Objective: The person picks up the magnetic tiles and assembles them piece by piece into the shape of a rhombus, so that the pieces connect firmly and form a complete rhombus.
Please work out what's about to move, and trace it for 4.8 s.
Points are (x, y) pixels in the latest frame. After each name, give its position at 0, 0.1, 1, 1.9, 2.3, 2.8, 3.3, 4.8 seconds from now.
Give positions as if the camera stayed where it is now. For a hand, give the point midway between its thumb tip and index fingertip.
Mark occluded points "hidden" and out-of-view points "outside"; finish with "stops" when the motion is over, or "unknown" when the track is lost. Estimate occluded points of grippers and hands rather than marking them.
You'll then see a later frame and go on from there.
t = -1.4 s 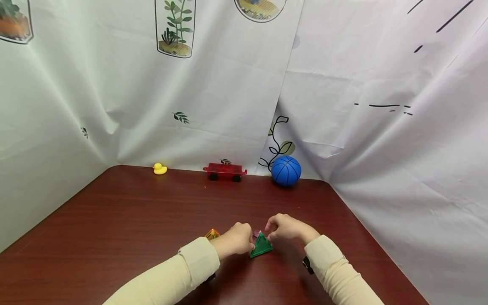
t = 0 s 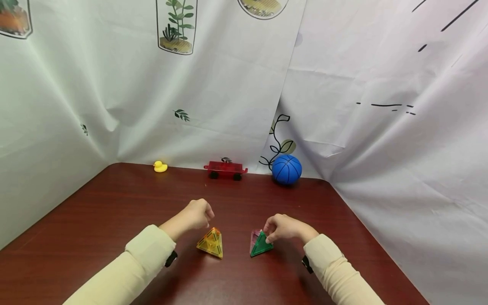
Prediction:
yellow and orange magnetic tile pyramid: (211, 242) (211, 242) (212, 242) (218, 241) (220, 241) (224, 241) (228, 239) (231, 241)
green and purple magnetic tile pyramid: (259, 243) (259, 243) (259, 243) (258, 242) (255, 243) (253, 243) (252, 242) (245, 243)
left hand: (206, 225) (203, 227) (206, 240) (213, 238) (216, 238) (220, 238) (224, 238) (227, 239)
right hand: (263, 240) (263, 241) (261, 242) (258, 241) (256, 241) (253, 241) (252, 240) (239, 238)

